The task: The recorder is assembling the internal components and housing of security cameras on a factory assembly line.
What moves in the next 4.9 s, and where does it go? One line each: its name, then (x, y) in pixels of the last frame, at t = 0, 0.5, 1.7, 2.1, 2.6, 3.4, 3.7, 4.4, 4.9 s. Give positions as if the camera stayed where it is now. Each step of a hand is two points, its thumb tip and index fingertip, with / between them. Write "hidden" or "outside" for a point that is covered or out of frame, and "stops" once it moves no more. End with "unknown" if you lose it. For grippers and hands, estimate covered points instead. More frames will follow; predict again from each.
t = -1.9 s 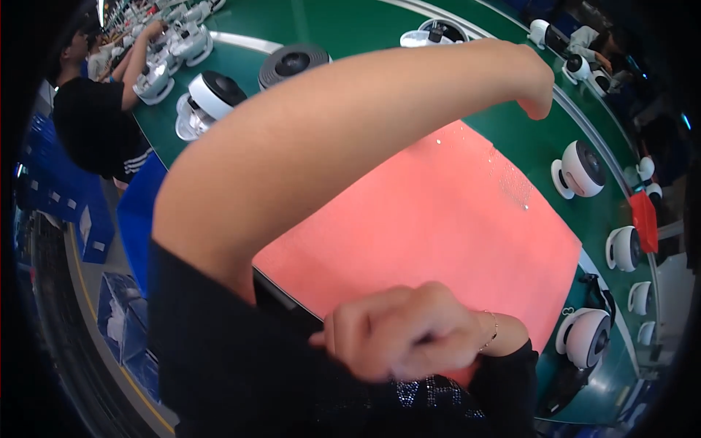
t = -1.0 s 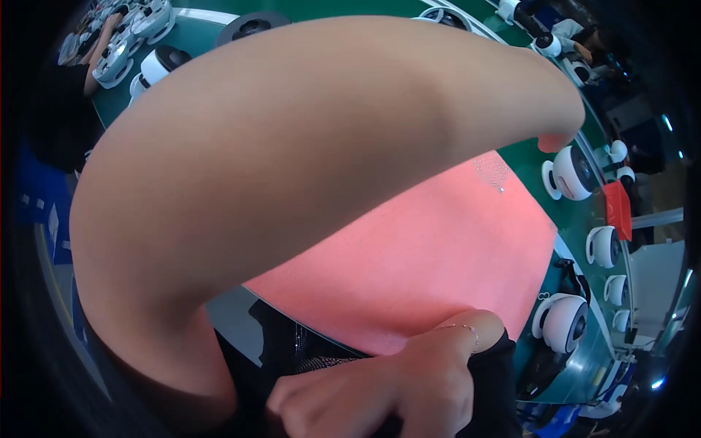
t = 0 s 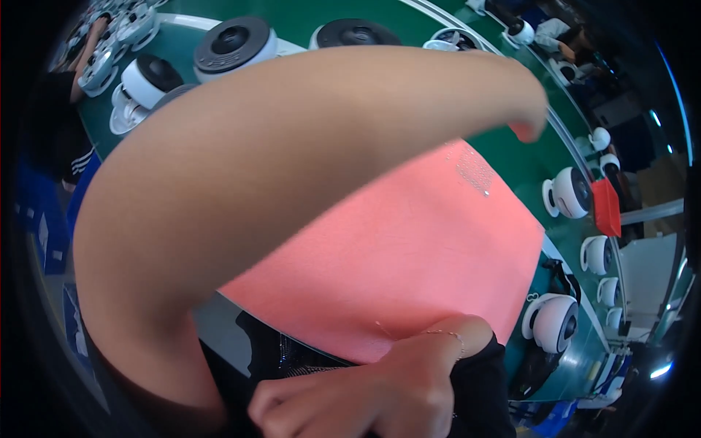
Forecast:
white dome camera with black face: (451, 42) (461, 74) (446, 212) (435, 255) (428, 232) (415, 220) (404, 209) (395, 216) (397, 128)
left hand: (492, 116)/(474, 104) (462, 87)/(428, 75) (449, 187)/(445, 195) (458, 203)/(452, 199) (400, 305)/(380, 223) (400, 287)/(352, 277) (399, 284)/(347, 277) (390, 265)/(369, 237) (384, 183)/(375, 106)
right hand: outside (352, 238)/(324, 204) (484, 310)/(505, 283) (475, 321)/(485, 286) (476, 287)/(474, 234) (444, 210)/(464, 214) (430, 252)/(445, 193) (427, 208)/(413, 193) (420, 152)/(435, 117)

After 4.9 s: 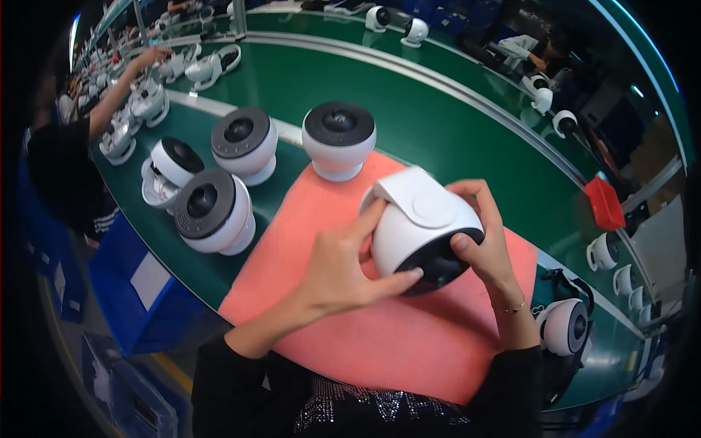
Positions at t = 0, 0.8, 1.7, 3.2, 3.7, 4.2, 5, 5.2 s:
white dome camera with black face: (424, 232) (443, 130) (538, 203) stops
white dome camera with black face: (338, 138) (338, 138) (382, 201) (391, 257) (391, 260) (396, 261) (388, 248) (391, 252)
left hand: (411, 275)/(390, 191) (405, 168)/(375, 136) (369, 234)/(355, 153) (372, 356)/(377, 322) (367, 368)/(377, 333) (347, 392)/(356, 329) (345, 357)/(362, 308) (346, 308)/(367, 272)
right hand: (445, 241)/(451, 190) (468, 146)/(456, 144) (387, 238)/(385, 162) (400, 355)/(469, 288) (421, 380)/(456, 323) (409, 365)/(425, 332) (434, 353)/(413, 317) (450, 305)/(456, 263)

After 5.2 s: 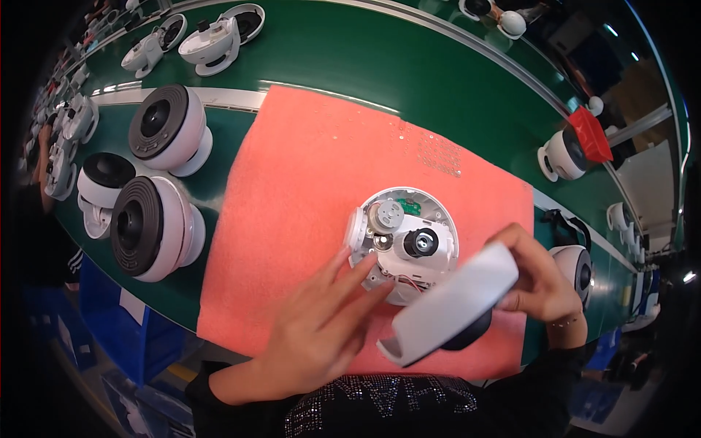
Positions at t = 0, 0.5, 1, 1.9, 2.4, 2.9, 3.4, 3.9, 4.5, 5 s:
white dome camera with black face: (405, 246) (395, 243) (394, 240) (401, 236) (420, 240) (387, 266) (394, 259) (388, 261) (385, 258) (397, 233)
left hand: (362, 322)/(382, 281) (375, 323)/(395, 296) (356, 323)/(382, 299) (373, 308)/(400, 282) (388, 303)/(383, 272) (331, 306)/(330, 269) (368, 311)/(320, 283) (358, 309)/(314, 293) (364, 297)/(302, 297) (388, 295)/(345, 172)
right hand: (491, 308)/(488, 252) (515, 325)/(500, 286) (495, 339)/(500, 340) (483, 332)/(477, 338) (469, 232)/(449, 179) (445, 309)/(450, 275) (436, 240)/(455, 250) (419, 230)/(445, 236) (406, 287)/(392, 213) (405, 260)/(425, 180)

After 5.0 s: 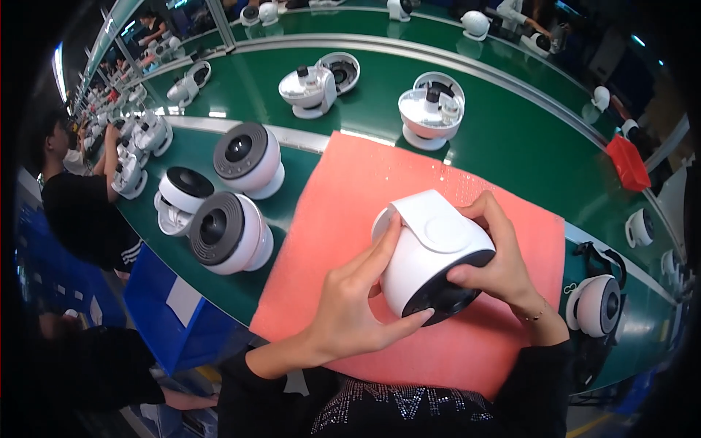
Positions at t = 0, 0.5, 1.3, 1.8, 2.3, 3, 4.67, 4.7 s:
white dome camera with black face: (434, 257) (359, 104) (400, 63) (424, 76) (479, 168) (446, 103) (431, 162) (433, 171)
left hand: (425, 310)/(396, 209) (289, 159)/(329, 110) (343, 121)/(358, 59) (385, 100)/(387, 74) (434, 185)/(430, 141) (392, 114)/(419, 102) (391, 123)/(408, 154) (397, 131)/(411, 161)
right hand: (439, 278)/(458, 218) (385, 202)/(447, 83) (426, 137)/(460, 88) (460, 113)/(466, 93) (623, 209)/(531, 123) (550, 110)/(497, 91) (432, 213)/(450, 132) (436, 219)/(455, 143)

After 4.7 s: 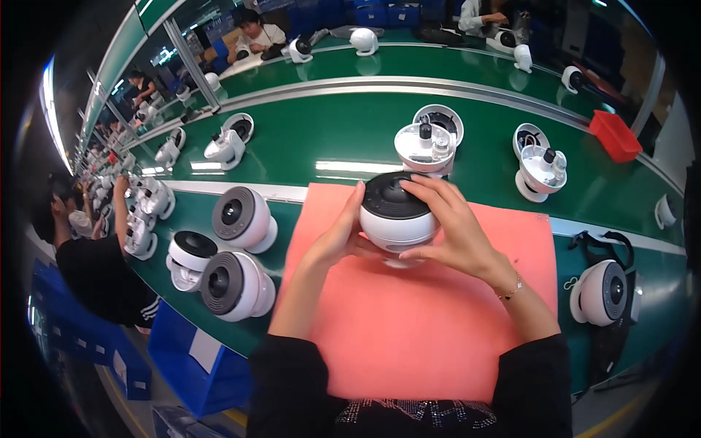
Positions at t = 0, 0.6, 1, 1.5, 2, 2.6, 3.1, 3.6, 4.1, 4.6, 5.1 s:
white dome camera with black face: (399, 214) (404, 225) (403, 220) (415, 217) (408, 212) (414, 218) (417, 214) (415, 217) (424, 210) (393, 230) (367, 233)
open white camera housing: (541, 165) (541, 165) (541, 165) (541, 165) (541, 165) (541, 165) (541, 165) (541, 165) (541, 165) (617, 189) (593, 161)
left hand: (360, 185)/(384, 207) (412, 260)/(404, 208) (412, 252)/(403, 206) (412, 237)/(419, 196) (400, 219)/(409, 184) (396, 224)/(411, 181) (398, 252)/(408, 196) (404, 244)/(410, 196) (376, 225)/(378, 190) (356, 273)/(362, 252) (357, 283)/(324, 211)
right hand: (407, 256)/(407, 186) (427, 254)/(431, 211) (434, 238)/(431, 207) (436, 236)/(436, 202) (432, 218)/(419, 191) (421, 226)/(417, 192) (442, 245)/(442, 199) (429, 227)/(423, 198) (519, 110)/(537, 96) (620, 198)/(616, 197) (594, 169)/(586, 171)

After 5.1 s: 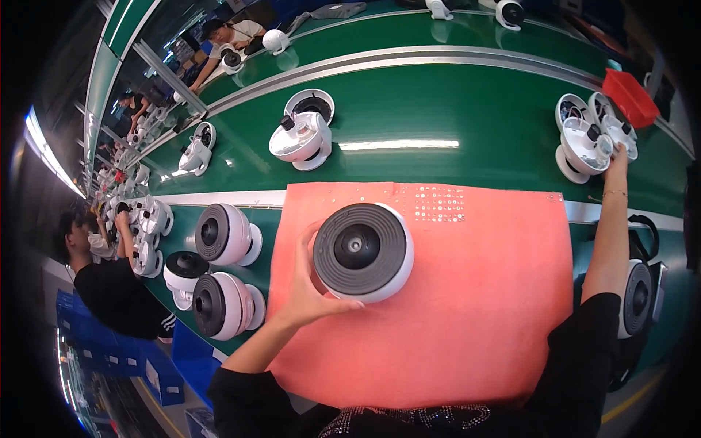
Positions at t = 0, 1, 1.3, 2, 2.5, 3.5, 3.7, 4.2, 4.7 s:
white dome camera with black face: (363, 253) (428, 116) (456, 118) (456, 118) (456, 118) (523, 117) (515, 125) (344, 337) (317, 341)
open white camera housing: (617, 132) (622, 152) (632, 161) (619, 172) (594, 203) (565, 219) stops
open white camera housing: (582, 142) (582, 142) (582, 142) (549, 147) (284, 215) (210, 278) stops
left hand: (360, 304)/(317, 220) (474, 130)/(403, 104) (539, 165)/(486, 143) (536, 156)/(511, 122) (239, 201)/(270, 193) (205, 282)/(198, 250) (263, 333)/(230, 286) (329, 392)/(299, 273) (313, 389)/(255, 314)
right hand: (617, 140)/(608, 141) (618, 161)/(619, 178) (626, 167)/(627, 184) (611, 175)/(595, 172) (580, 221)/(571, 218) (507, 140)/(521, 82) (496, 136)/(519, 83) (330, 424)/(355, 290) (308, 418)/(301, 335)

